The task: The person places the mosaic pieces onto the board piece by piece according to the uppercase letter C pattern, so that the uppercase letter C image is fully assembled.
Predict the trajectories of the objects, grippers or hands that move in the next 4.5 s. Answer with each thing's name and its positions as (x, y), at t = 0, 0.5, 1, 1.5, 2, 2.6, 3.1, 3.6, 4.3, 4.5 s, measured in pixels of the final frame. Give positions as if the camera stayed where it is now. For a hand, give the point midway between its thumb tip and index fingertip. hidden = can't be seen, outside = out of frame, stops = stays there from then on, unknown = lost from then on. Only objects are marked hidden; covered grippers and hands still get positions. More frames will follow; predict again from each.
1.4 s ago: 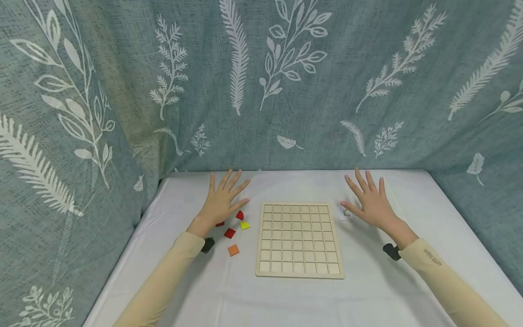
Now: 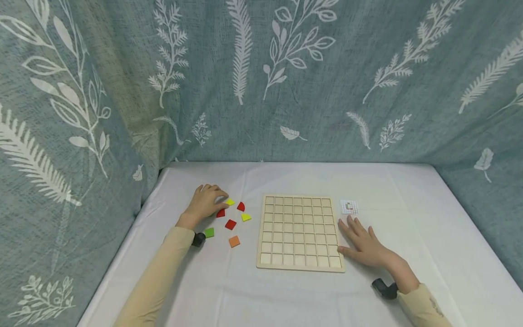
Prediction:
yellow quarter-circle tile: (230, 202) (230, 202) (233, 201) (247, 202) (262, 205) (276, 208) (282, 209) stops
left hand: (220, 200) (222, 201) (225, 200) (238, 201) (252, 204) (266, 206) (273, 208) stops

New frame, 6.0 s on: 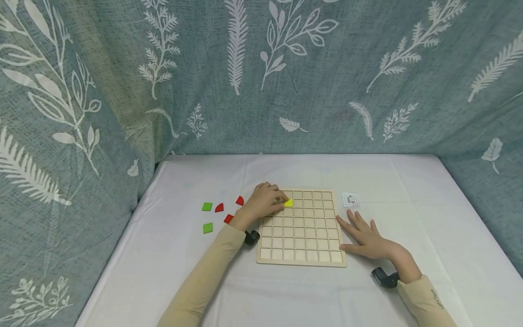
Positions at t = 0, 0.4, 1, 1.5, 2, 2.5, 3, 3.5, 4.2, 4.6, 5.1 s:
red square tile: (228, 218) (228, 218) (228, 218) (228, 218) (228, 218) (230, 218) (231, 218) (230, 219) (245, 212) (260, 212) (271, 208)
left hand: (276, 203) (270, 202) (256, 205) (241, 207) (226, 213) (220, 217) (221, 217) (219, 218) (234, 212) (248, 210) (260, 206)

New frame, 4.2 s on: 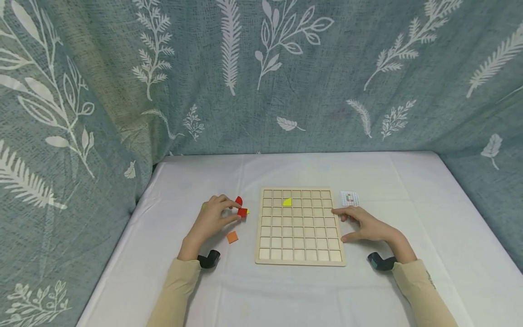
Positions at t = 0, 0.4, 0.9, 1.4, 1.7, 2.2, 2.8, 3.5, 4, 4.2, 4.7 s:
red square tile: (243, 213) (257, 212) (268, 208) (280, 206) (286, 204) (294, 201) stops
left hand: (232, 212) (246, 210) (258, 206) (269, 204) (275, 202) (283, 200) (285, 202) (277, 200) (264, 201) (256, 202) (243, 205)

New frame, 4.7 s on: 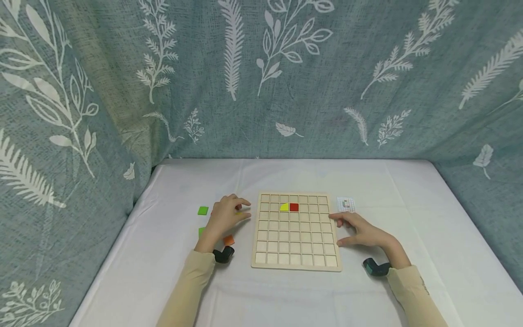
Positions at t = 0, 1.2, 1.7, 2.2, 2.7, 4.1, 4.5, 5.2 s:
yellow quarter-circle tile: hidden (245, 215) (256, 211) (268, 212) (281, 211) (303, 208) stops
left hand: (241, 209) (234, 215) (244, 211) (257, 210) (268, 209) (291, 207) stops

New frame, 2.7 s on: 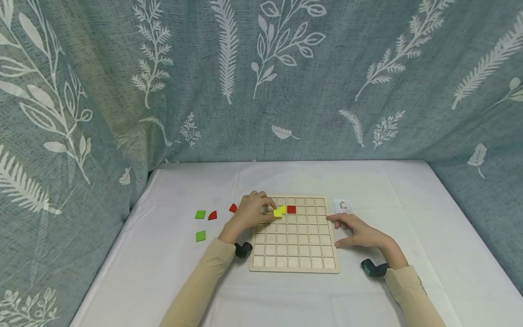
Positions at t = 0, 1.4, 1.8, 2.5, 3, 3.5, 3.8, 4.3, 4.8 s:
yellow quarter-circle tile: (278, 213) (300, 209) stops
left hand: (266, 212) (288, 209) (289, 208) (289, 208) (287, 208) (276, 204) (269, 203) (253, 202) (233, 205)

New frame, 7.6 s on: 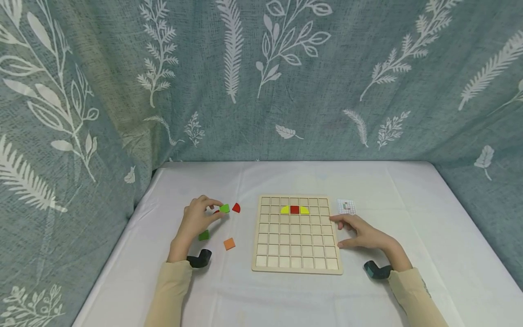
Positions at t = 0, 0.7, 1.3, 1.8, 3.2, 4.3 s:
green square tile: (225, 209) (247, 214) (268, 217) (279, 220) (284, 219) (284, 219)
left hand: (215, 209) (237, 213) (258, 216) (269, 217) (274, 217) (251, 222)

